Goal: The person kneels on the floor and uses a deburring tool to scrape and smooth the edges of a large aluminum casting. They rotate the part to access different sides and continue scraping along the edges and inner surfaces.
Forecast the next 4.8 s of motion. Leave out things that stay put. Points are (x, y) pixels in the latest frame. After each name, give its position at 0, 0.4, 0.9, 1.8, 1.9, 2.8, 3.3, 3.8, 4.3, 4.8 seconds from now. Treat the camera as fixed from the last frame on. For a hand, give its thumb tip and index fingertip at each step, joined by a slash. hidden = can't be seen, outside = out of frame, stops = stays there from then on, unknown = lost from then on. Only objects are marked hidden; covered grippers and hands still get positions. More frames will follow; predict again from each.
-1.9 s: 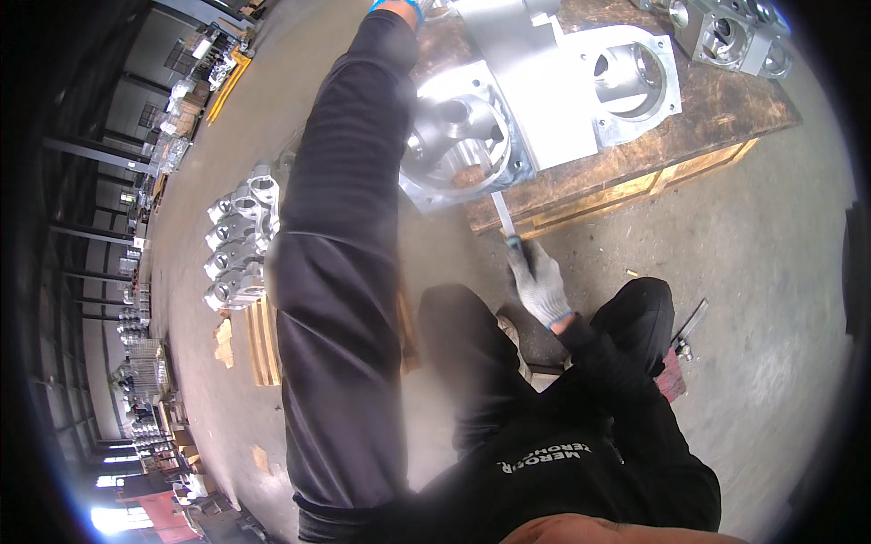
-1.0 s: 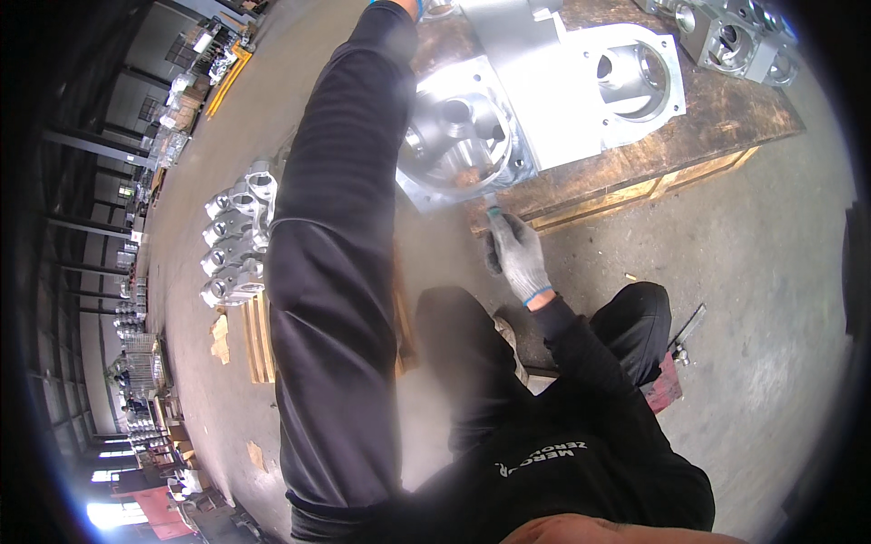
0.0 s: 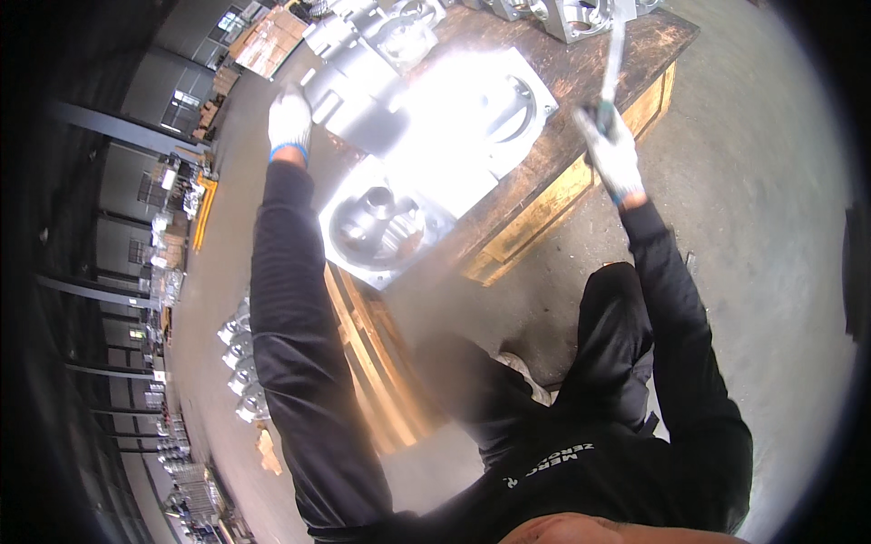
large aluminum casting: (429, 150) (416, 155) (414, 171) (411, 199) (412, 202) (411, 203) (406, 197) (423, 176) (413, 188) (422, 189)
flat file with green handle: (611, 75) (585, 74) (532, 187) (275, 203) (269, 212) (288, 200) (272, 213) (272, 187) (268, 207) (416, 182)
left hand: (287, 87)/(293, 94) (303, 73)/(308, 77) (275, 144)/(293, 139) (273, 226)/(290, 214) (270, 235)/(279, 223) (306, 235)/(291, 230) (274, 223)/(283, 213) (284, 183)/(295, 176) (267, 197)/(276, 189) (251, 188)/(263, 188)
right hand: (574, 117)/(581, 121) (550, 115)/(561, 110) (518, 237)/(536, 212) (295, 183)/(305, 171) (279, 214)/(295, 197) (293, 185)/(324, 172) (275, 184)/(294, 187) (293, 169)/(292, 152) (285, 192)/(292, 173) (287, 180)/(295, 159)

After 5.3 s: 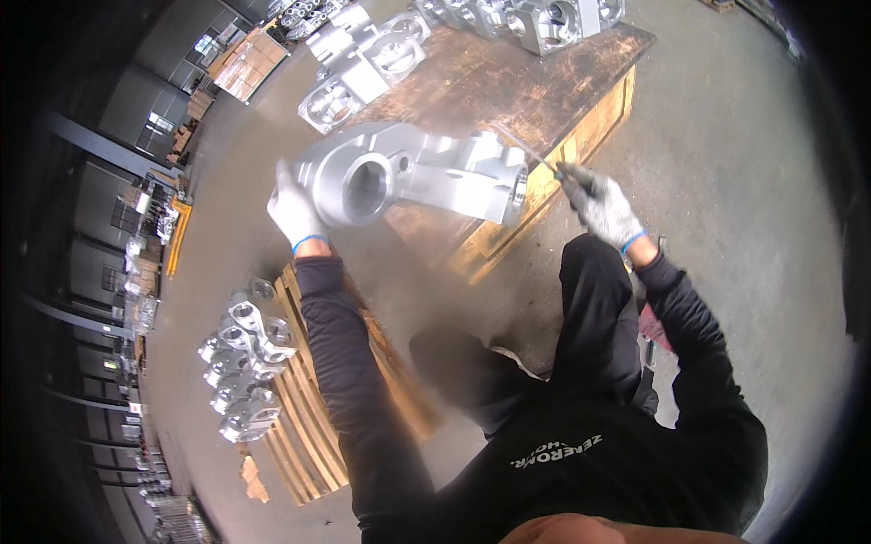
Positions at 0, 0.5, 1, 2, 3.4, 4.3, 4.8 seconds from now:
large aluminum casting: (408, 174) (401, 193) (402, 187) (397, 255) (380, 269) (385, 272) (388, 270)
flat file with green handle: (533, 154) (523, 185) (523, 170) (497, 213) (504, 236) (552, 246) (538, 238)
left hand: (280, 164)/(298, 166) (265, 210)/(288, 191) (255, 189)/(274, 175) (332, 337)/(340, 316) (328, 341)/(332, 324) (326, 351)/(332, 334) (328, 352)/(335, 334)
right hand: (567, 186)/(559, 168) (542, 227)/(536, 203) (542, 215)/(533, 190) (539, 290)/(530, 258) (544, 284)/(530, 253) (608, 280)/(582, 254) (593, 270)/(566, 245)

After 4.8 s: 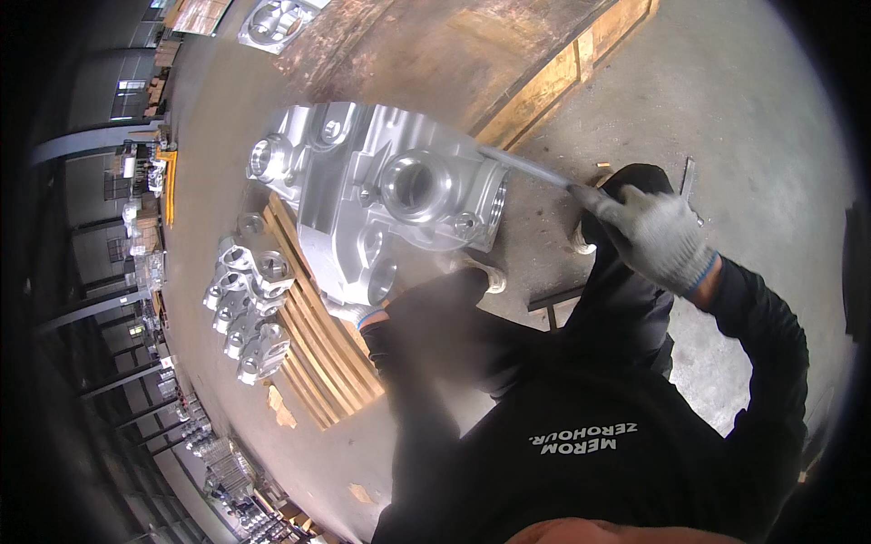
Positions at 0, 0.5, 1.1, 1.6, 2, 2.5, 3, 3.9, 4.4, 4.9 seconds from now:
large aluminum casting: (370, 190) (376, 190) (375, 187) (375, 185) (370, 184) (369, 185) (366, 189) (387, 165) stops
flat file with green handle: (544, 174) (558, 182) (550, 179) (539, 172) (519, 161) (511, 158) (522, 191) (252, 113) (258, 117) (245, 161)
left hand: (317, 294)/(322, 270) (317, 293)/(323, 269) (317, 290)/(324, 266) (316, 291)/(320, 267) (313, 290)/(317, 265) (313, 285)/(318, 262) (312, 286)/(317, 263) (336, 281)/(345, 258) (341, 280)/(348, 268) (343, 275)/(348, 266)
right hand: (617, 226)/(584, 189) (617, 227)/(584, 189) (618, 234)/(589, 200) (593, 220)/(568, 185) (586, 211)/(560, 178) (543, 219)/(533, 185) (534, 226)/(530, 201) (247, 106)/(249, 88) (243, 113)/(248, 94) (241, 159)/(248, 140)

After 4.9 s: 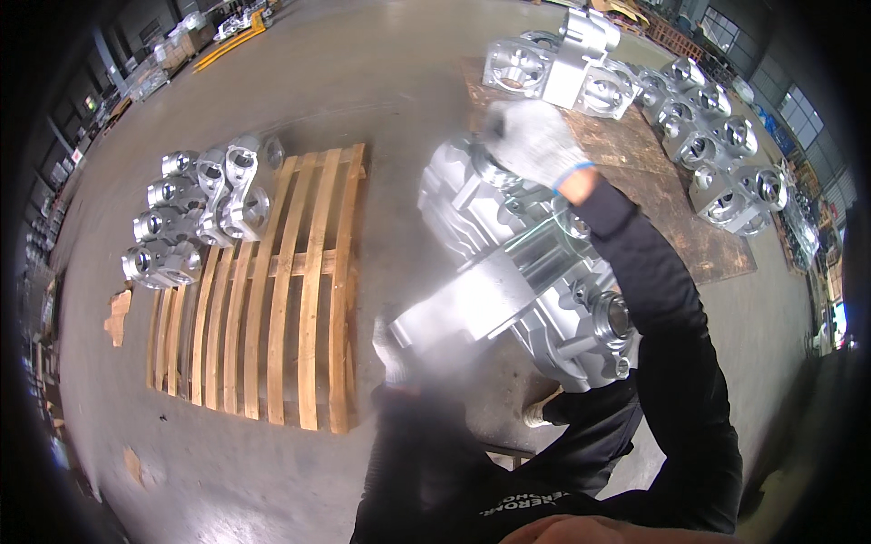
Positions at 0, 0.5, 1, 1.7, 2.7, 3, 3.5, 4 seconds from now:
large aluminum casting: (517, 265) (516, 267) (520, 267) (505, 278) (508, 271) (514, 271) stops
flat file with green handle: (474, 140) (470, 144) (457, 140) hidden (516, 134) (530, 156) (553, 176) (545, 171)
right hand: (481, 136)/(496, 133) (474, 151)/(492, 140) (470, 156)/(473, 137) (434, 167)/(434, 161) (535, 141)/(535, 139) (541, 161)/(544, 154) (566, 181)/(576, 183) (573, 180)/(576, 180)

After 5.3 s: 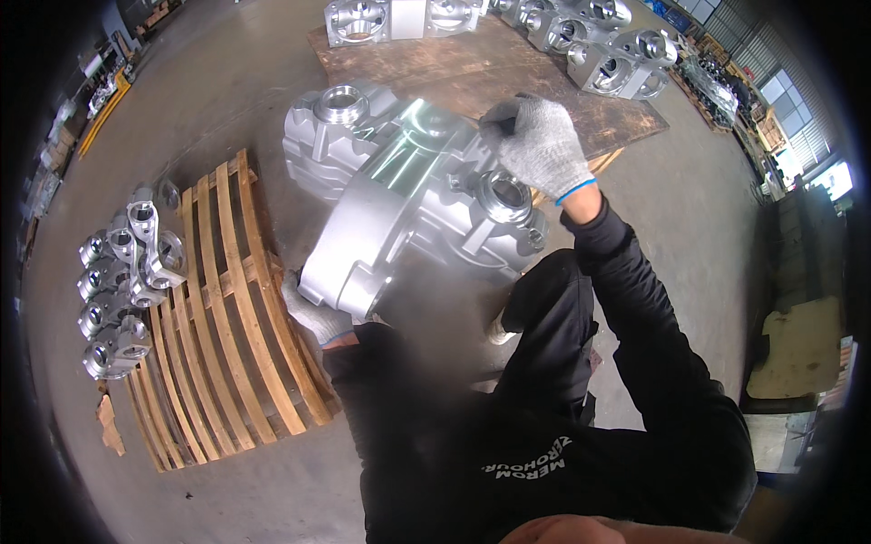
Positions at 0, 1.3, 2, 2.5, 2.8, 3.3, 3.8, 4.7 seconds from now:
large aluminum casting: (401, 190) (396, 187) (390, 187) (390, 187) (392, 188) (389, 191) (383, 192) (387, 183)
flat file with green handle: (474, 141) (513, 157) (519, 178) (513, 182) (509, 159) (527, 168) (527, 175) (546, 180)
left hand: (283, 276)/(300, 256) (278, 273)/(297, 249) (279, 274)/(298, 248) (279, 276)/(296, 251) (279, 276)/(297, 251) (277, 277)/(296, 251) (276, 278)/(293, 252) (254, 239)/(277, 216)
right hand: (495, 130)/(501, 128) (525, 172)/(527, 168) (533, 182)/(533, 174) (522, 180)/(528, 179) (516, 161)/(518, 162) (545, 203)/(537, 184) (548, 203)/(544, 189) (556, 194)/(548, 189)

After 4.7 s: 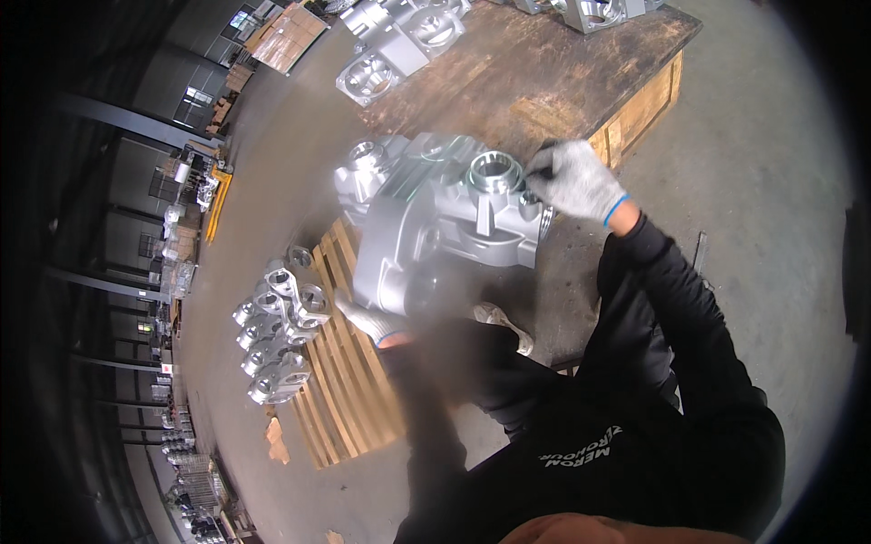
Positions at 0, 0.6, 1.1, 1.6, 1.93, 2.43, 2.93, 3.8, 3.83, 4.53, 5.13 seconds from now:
large aluminum casting: (429, 215) (447, 159) (461, 132) (463, 118) (461, 108) (464, 110) (481, 143) (490, 163) (489, 161) (477, 155) (472, 124)
flat file with green handle: (524, 174) (588, 140) (577, 109) (582, 25) (573, 22) (582, 29) (613, 49) (617, 36) (616, 34) (608, 25) (549, 26)
left hand: (338, 289)/(356, 266) (295, 157)/(320, 154) (325, 91)/(336, 106) (329, 138)/(339, 143) (389, 196)/(379, 195) (396, 207)/(391, 205) (370, 233)/(387, 215) (357, 232)/(381, 216) (353, 228)/(377, 212) (346, 218)/(361, 208) (359, 148)/(344, 171)
right hand: (536, 184)/(534, 179) (584, 188)/(577, 169) (538, 176)/(561, 149) (556, 57)/(572, 72) (561, 45)/(563, 61) (567, 44)/(566, 63) (589, 83)/(591, 100) (603, 68)/(611, 91) (600, 65)/(608, 87) (590, 62)/(598, 77) (561, 62)/(558, 59)

